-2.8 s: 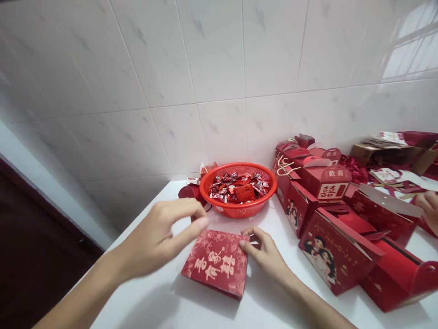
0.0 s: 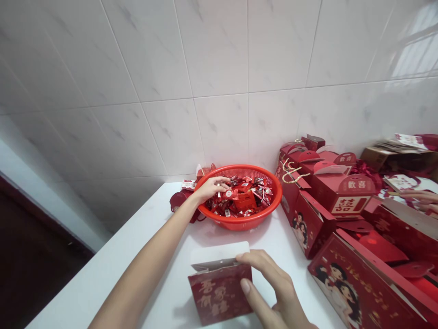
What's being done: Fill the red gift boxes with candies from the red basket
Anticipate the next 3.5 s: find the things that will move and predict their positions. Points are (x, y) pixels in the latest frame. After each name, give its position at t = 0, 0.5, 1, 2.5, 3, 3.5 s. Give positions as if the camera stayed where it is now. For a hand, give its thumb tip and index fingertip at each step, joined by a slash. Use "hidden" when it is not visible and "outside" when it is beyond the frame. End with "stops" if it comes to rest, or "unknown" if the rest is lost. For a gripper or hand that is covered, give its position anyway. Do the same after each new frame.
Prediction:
small red gift box with gold characters: (222, 288) (221, 289) (222, 291) (221, 292) (236, 262) (232, 277)
handful of red and white wrapped candies: hidden hidden hidden (224, 201) (216, 178) (213, 234)
left hand: (226, 190)/(231, 183) (232, 182)/(231, 191) (225, 217)/(232, 212) (222, 212)/(223, 205) (228, 183)/(219, 185) (227, 242)/(227, 234)
right hand: (247, 281)/(238, 261) (248, 282)/(238, 262) (247, 281)/(237, 263) (248, 281)/(237, 263) (262, 252)/(256, 236) (249, 244)/(249, 260)

